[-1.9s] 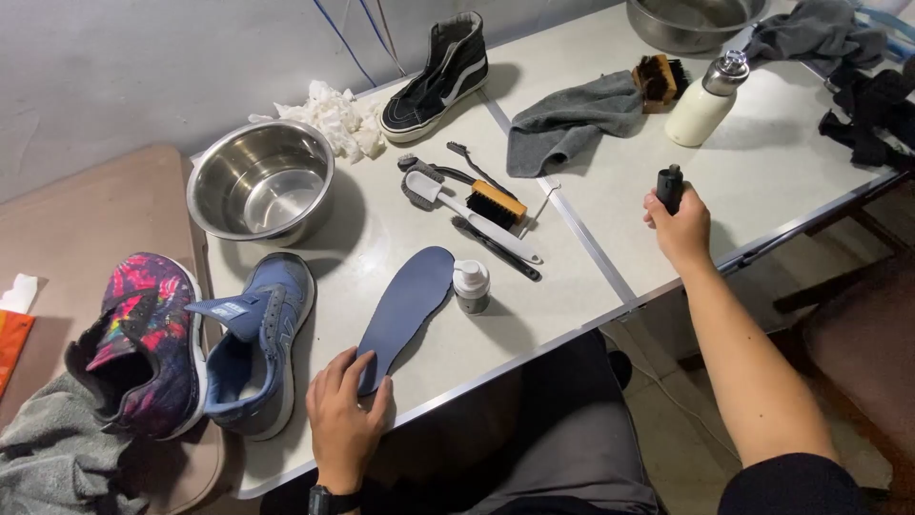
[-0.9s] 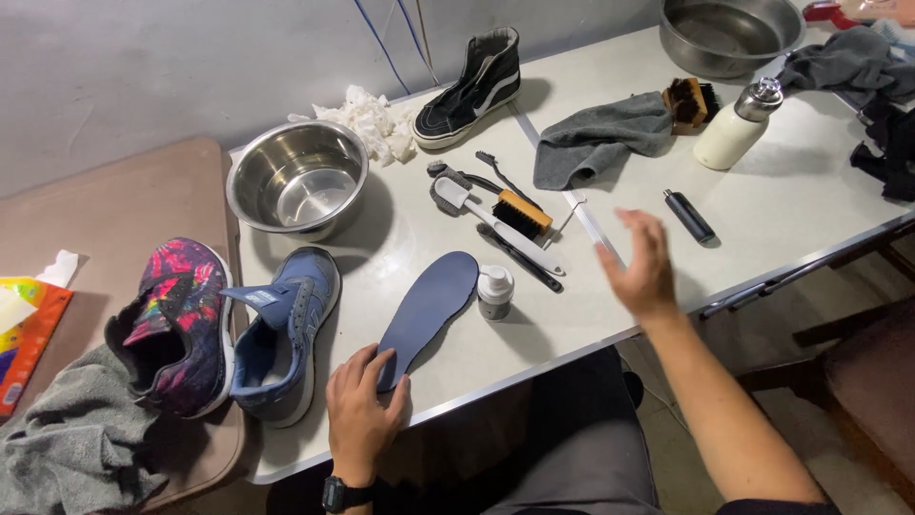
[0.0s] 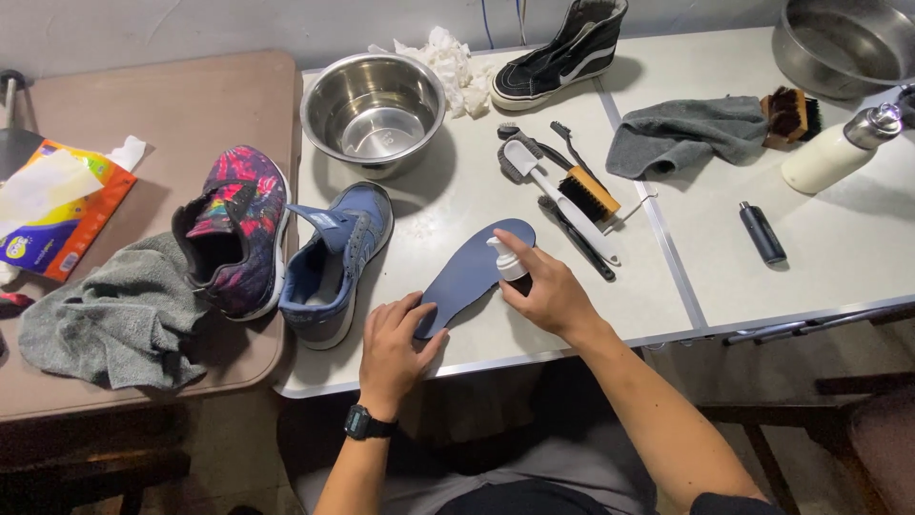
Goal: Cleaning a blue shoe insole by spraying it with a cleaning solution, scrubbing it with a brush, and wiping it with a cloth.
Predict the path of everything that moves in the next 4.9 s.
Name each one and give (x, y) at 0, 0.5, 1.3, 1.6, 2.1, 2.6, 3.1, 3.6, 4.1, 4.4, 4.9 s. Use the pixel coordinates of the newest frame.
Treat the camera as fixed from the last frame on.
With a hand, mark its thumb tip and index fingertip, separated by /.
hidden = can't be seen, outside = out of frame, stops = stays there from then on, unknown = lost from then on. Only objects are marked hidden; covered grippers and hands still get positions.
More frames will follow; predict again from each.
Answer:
foam pump bottle: (513, 267) (519, 257) (529, 255) (519, 254) (482, 283) (461, 311) (525, 261) (506, 159) (449, 182) stops
blue shoe insole: (466, 279) (466, 279) (466, 279) (466, 279) (464, 277) (470, 273) (470, 275) (477, 280) (488, 292) stops
wooden brush with black bristles: (589, 195) (589, 195) (589, 195) (589, 195) (589, 195) (589, 195) (589, 195) (589, 195) (584, 195) (582, 196) (454, 53)
left hand: (446, 331)/(432, 303) (446, 333)/(434, 305) (447, 334)/(433, 304) (446, 332)/(429, 300) (445, 329)/(412, 290) (444, 329)/(400, 282) (444, 329)/(399, 281) (443, 335)/(404, 283) (443, 339)/(415, 289) stops
right hand: (501, 287)/(495, 231) (513, 274)/(508, 224) (523, 272)/(519, 226) (517, 276)/(515, 216) (481, 306)/(465, 255) (469, 335)/(443, 283) (508, 285)/(527, 211) (481, 179)/(522, 111) (557, 166)/(565, 140) (578, 207)/(598, 198) (463, 80)/(461, 47)

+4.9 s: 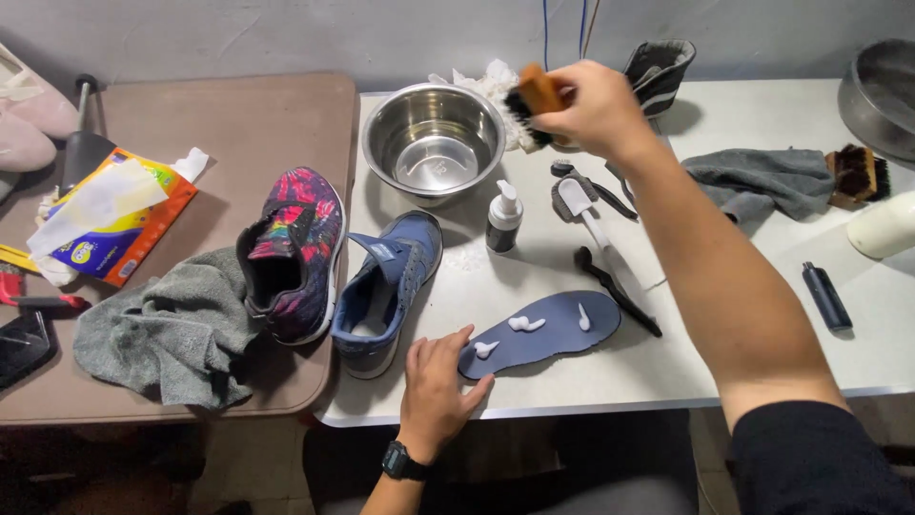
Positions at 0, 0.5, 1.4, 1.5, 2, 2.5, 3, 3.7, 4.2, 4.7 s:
blue shoe insole: (540, 332) (537, 331) (526, 336) (525, 336) (523, 339) (520, 340) (539, 329) (537, 328) (525, 337) (536, 326)
wooden brush with black bristles: (535, 102) (424, 128) (582, 290) (554, 312) (544, 304) (544, 298) (508, 358) (519, 354) (557, 285) (510, 325)
left hand: (489, 376)/(471, 329) (487, 374)/(467, 328) (499, 387)/(472, 346) (500, 386)/(471, 351) stops
right hand: (535, 125)/(536, 92) (451, 145)/(437, 127) (582, 307)/(589, 274) (553, 328)/(555, 293) (543, 322)/(548, 293) (543, 309)/(549, 288) (511, 375)/(504, 341) (525, 371)/(517, 338) (557, 302)/(562, 276) (516, 340)/(509, 308)

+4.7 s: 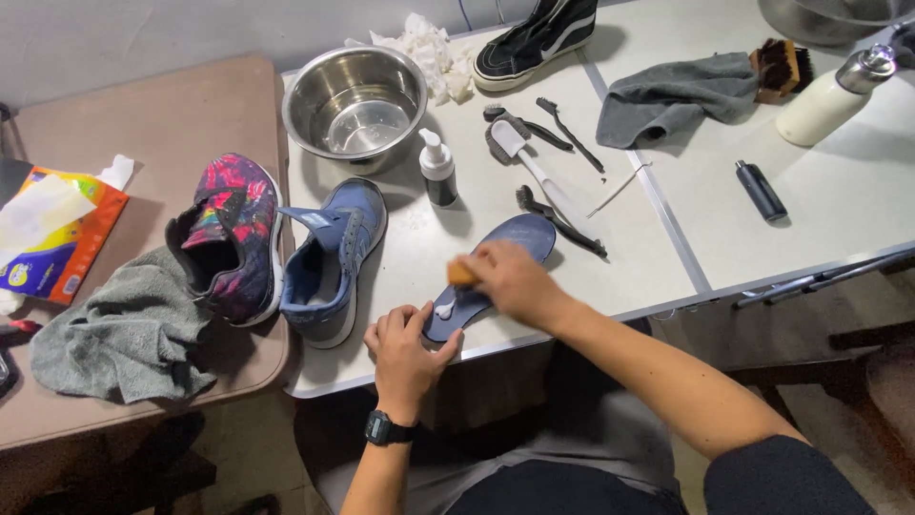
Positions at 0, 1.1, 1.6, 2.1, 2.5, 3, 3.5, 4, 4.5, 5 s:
blue shoe insole: (489, 269) (478, 290) (487, 283) (488, 282) stops
wooden brush with black bristles: (463, 272) (495, 249) (546, 192) (550, 214) (599, 154) (596, 165) stops
white long-handled brush: (539, 175) (539, 175) (539, 175) (539, 175) (539, 175) (539, 175) (539, 175) (542, 238) (544, 283) (574, 242)
left hand: (459, 332)/(428, 308) (464, 377)/(453, 353) (464, 379)/(451, 349) (462, 378)/(453, 349) (459, 377)/(453, 349) (457, 376)/(453, 348) (461, 376)/(456, 346) (459, 353)/(459, 343) stops
right hand: (474, 286)/(461, 257) (481, 272)/(484, 244) (588, 168)/(544, 178) (590, 198)/(534, 203) (634, 122)/(594, 146) (614, 144)/(620, 152) (583, 182)/(584, 157) (545, 242)/(549, 247) (553, 296)/(545, 288) (577, 256)/(573, 247)

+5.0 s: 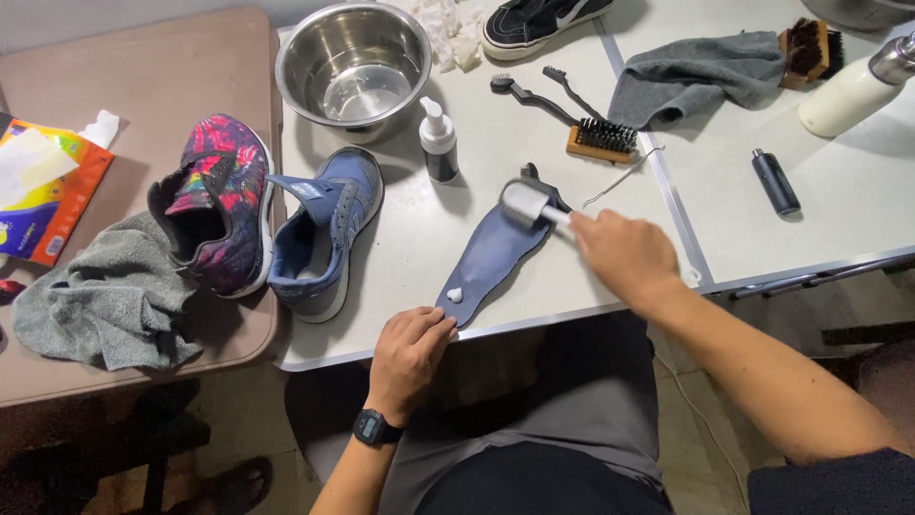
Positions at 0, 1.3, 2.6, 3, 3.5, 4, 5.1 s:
blue shoe insole: (489, 257) (496, 250) (499, 258) (499, 256) (499, 254) (500, 253) (471, 263)
white long-handled brush: (575, 223) (550, 254) (583, 280) (598, 268) (597, 273) (590, 271) (546, 217)
left hand: (455, 331)/(453, 322) (458, 328)/(454, 322) (462, 258)/(524, 243) (463, 259)/(520, 240) (465, 255)/(518, 239) (465, 256)/(516, 239) (474, 318)/(435, 294)
right hand: (577, 238)/(574, 228) (547, 259)/(527, 241) (563, 287)/(540, 283) (587, 273)/(554, 263) (592, 278)/(555, 272) (577, 274)/(542, 262) (547, 215)/(546, 227)

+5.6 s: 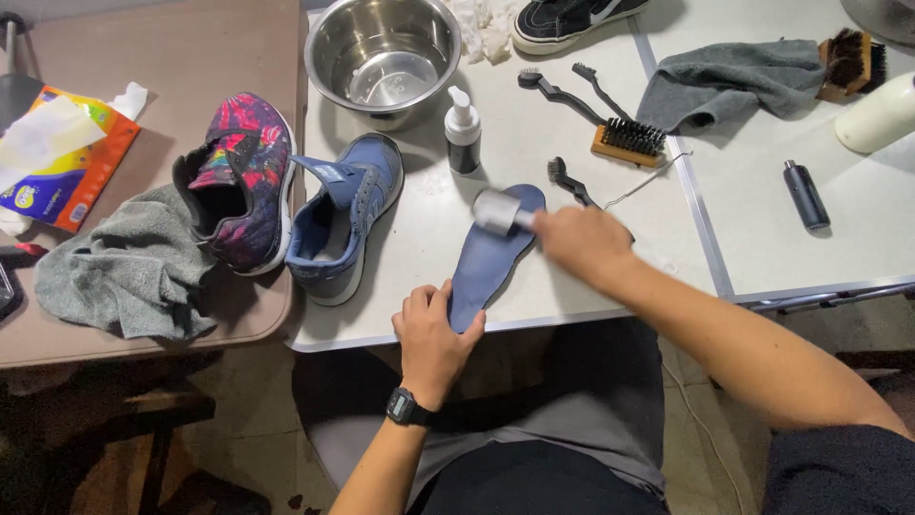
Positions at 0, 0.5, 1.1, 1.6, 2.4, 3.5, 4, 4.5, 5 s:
white long-handled brush: (553, 229) (534, 285) (561, 279) (579, 223) (562, 296) (568, 223) (555, 171) (461, 49) (453, 40)
left hand: (483, 314)/(448, 287) (482, 315)/(448, 292) (481, 315)/(447, 288) (480, 313)/(449, 286) (482, 313)/(450, 288) (480, 313)/(447, 289) (472, 303)/(444, 269) stops
right hand: (549, 229)/(546, 241) (524, 275)/(519, 289) (559, 273)/(545, 282) (568, 217)/(573, 237) (544, 289)/(548, 305) (553, 219)/(561, 234) (528, 166)/(537, 166) (426, 56)/(446, 56) (422, 41)/(432, 49)

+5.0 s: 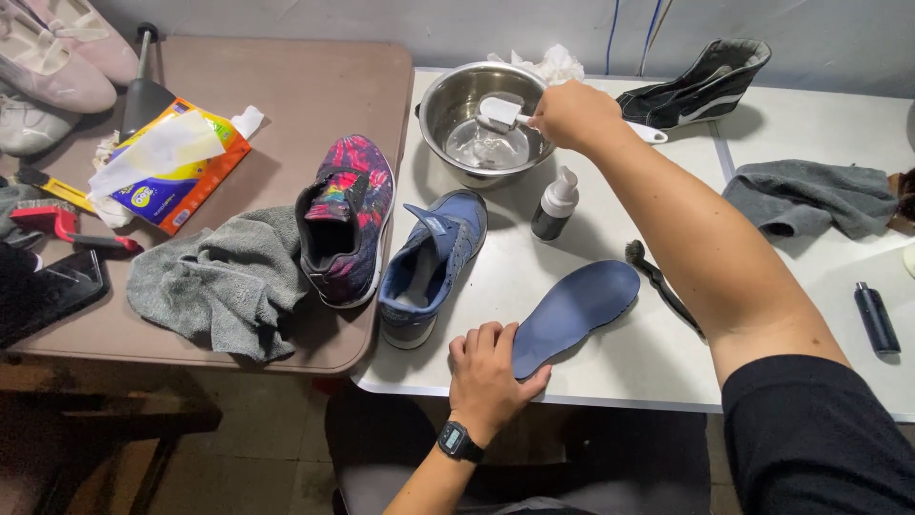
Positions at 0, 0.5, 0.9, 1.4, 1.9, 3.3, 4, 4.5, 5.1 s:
white long-handled brush: (559, 123) (662, 317) (637, 332) (615, 349) (671, 315) (617, 327) (613, 337) (650, 322) (677, 313)
right hand: (531, 119)/(536, 126) (638, 312)/(639, 308) (627, 334)/(616, 324) (597, 355)/(589, 340) (661, 313)/(649, 303) (606, 326)/(590, 321) (600, 337)/(590, 330) (642, 318)/(624, 302) (670, 306)/(655, 292)

